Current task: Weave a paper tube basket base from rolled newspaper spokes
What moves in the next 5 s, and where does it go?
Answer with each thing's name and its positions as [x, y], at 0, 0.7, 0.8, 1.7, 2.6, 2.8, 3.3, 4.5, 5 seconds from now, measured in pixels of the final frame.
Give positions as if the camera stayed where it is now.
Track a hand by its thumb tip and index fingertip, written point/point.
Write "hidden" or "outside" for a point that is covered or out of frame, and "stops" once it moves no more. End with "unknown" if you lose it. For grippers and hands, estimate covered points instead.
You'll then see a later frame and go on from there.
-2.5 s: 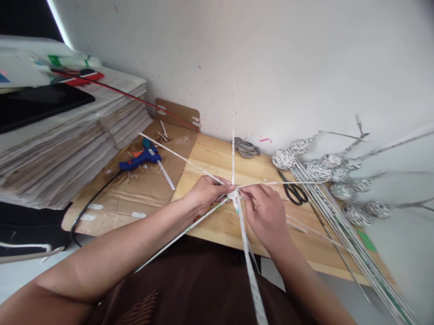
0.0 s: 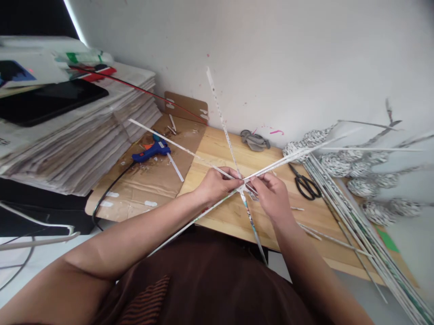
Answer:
woven newspaper basket base with spokes: [242, 187] [238, 185] [239, 186] [236, 187] [236, 188] [237, 189] [237, 193] stops
left hand: [248, 182]/[239, 181] [244, 180]/[237, 181] [245, 181]/[237, 181] [245, 181]/[235, 180] [247, 180]/[237, 175] [247, 181]/[241, 173] [246, 188]/[238, 189] stops
right hand: [250, 176]/[249, 179] [242, 176]/[241, 178] [241, 178]/[241, 181] [242, 184]/[243, 186] [244, 189]/[244, 190] [245, 187]/[246, 190] [247, 190]/[246, 190] [253, 194]/[254, 196] [255, 189]/[251, 190]

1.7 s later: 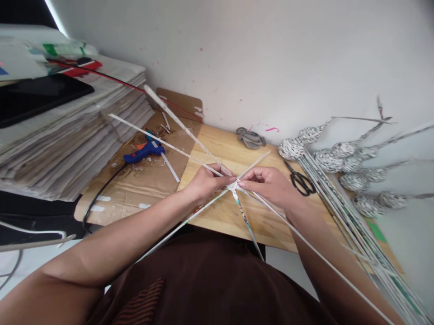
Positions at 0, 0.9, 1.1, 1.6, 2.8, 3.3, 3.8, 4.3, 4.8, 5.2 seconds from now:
woven newspaper basket base with spokes: [233, 186] [233, 188] [234, 189] [234, 192] [235, 195] [236, 193] [240, 192] [237, 189] [236, 189] [234, 192]
left hand: [242, 180]/[232, 179] [244, 180]/[234, 174] [244, 180]/[238, 172] [243, 187]/[235, 188] [242, 190]/[235, 190] [244, 187]/[233, 188] [247, 186]/[238, 185] [243, 182]/[234, 181] stops
right hand: [239, 184]/[241, 185] [241, 188]/[242, 190] [242, 186]/[243, 189] [244, 189]/[243, 189] [251, 193]/[252, 195] [252, 188]/[248, 189] [246, 183]/[244, 188] [245, 191]/[243, 187] [246, 190]/[244, 184] [243, 188]/[240, 188]

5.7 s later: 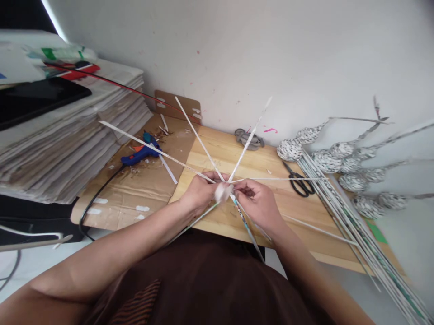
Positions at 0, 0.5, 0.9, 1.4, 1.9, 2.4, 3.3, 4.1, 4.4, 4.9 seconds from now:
woven newspaper basket base with spokes: [229, 191] [229, 191] [231, 188] [230, 191] [230, 191] [229, 191] [227, 190] [242, 175] [253, 148] [296, 126]
left hand: [234, 186]/[229, 181] [236, 186]/[229, 180] [238, 184]/[232, 179] [237, 185]/[228, 184] [237, 186]/[229, 185] [236, 185]/[228, 186] [233, 182]/[225, 181] [250, 167]/[238, 165] [244, 129]/[247, 144] [237, 199]/[228, 219]
right hand: [235, 192]/[232, 192] [231, 188]/[230, 191] [235, 182]/[234, 181] [245, 176]/[242, 175] [261, 165]/[240, 178] [260, 169]/[261, 173] [239, 203]/[226, 197] [248, 172]/[243, 173] [262, 144]/[260, 147] [301, 121]/[304, 123]

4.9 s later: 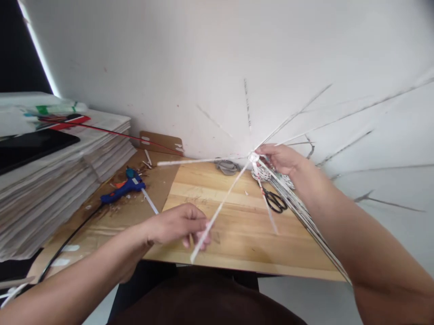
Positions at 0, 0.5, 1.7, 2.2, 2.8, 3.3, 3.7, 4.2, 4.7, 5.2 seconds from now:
woven newspaper basket base with spokes: [254, 157] [225, 185] [221, 194] [221, 194] [218, 194] stops
left hand: [213, 223]/[208, 244] [201, 186]/[205, 192] [225, 189]/[216, 192] [223, 190]/[217, 192] [221, 187]/[216, 192] [219, 191]/[216, 191] [219, 191]/[217, 190] [223, 190]/[215, 190] [222, 190]/[214, 190] [221, 190]/[213, 192]
right hand: [256, 153]/[259, 155] [225, 180]/[227, 181] [223, 186]/[222, 187] [224, 185]/[227, 186] [220, 189]/[220, 187] [220, 190]/[218, 190] [220, 187]/[220, 191] [221, 182]/[221, 187] [221, 183]/[224, 183] [220, 187]/[220, 189]

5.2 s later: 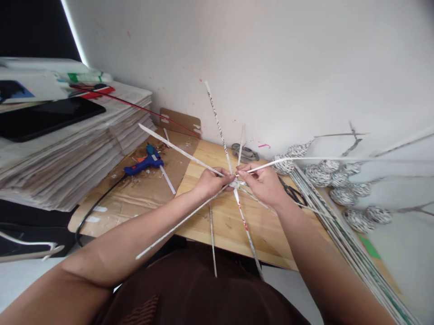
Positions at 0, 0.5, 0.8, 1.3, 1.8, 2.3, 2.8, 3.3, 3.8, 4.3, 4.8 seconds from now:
left hand: [239, 177]/[230, 178] [236, 176]/[229, 178] [238, 176]/[228, 177] [238, 178]/[228, 177] [239, 179]/[232, 180] [237, 183]/[237, 182] [237, 183]/[234, 183] [235, 184]/[232, 183] [237, 182]/[230, 176] [245, 181]/[237, 183] [244, 182]/[235, 185]
right hand: [239, 173]/[238, 175] [245, 187]/[233, 183] [246, 184]/[236, 186] [242, 178]/[237, 179] [242, 179]/[235, 180] [244, 182]/[236, 181] [246, 186]/[235, 185] [241, 195]/[233, 195] [243, 184]/[241, 186] [245, 186]/[239, 180] [249, 188]/[248, 190]

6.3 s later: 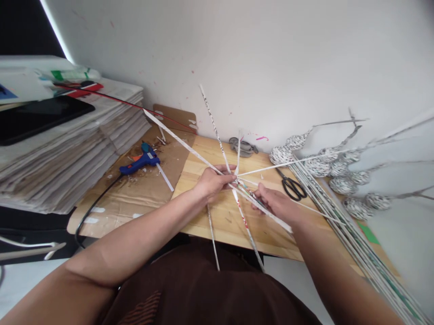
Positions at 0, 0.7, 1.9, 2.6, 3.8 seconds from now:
woven newspaper basket base with spokes: [236, 181] [232, 179] [247, 172] [236, 183] [237, 187]
left hand: [237, 177]/[236, 168] [235, 175]/[235, 168] [238, 186]/[237, 193] [231, 179]/[227, 180] [239, 186]/[238, 185]
right hand: [256, 185]/[250, 199] [247, 186]/[250, 191] [249, 163]/[249, 167] [237, 176]/[239, 181] [238, 188]/[240, 192]

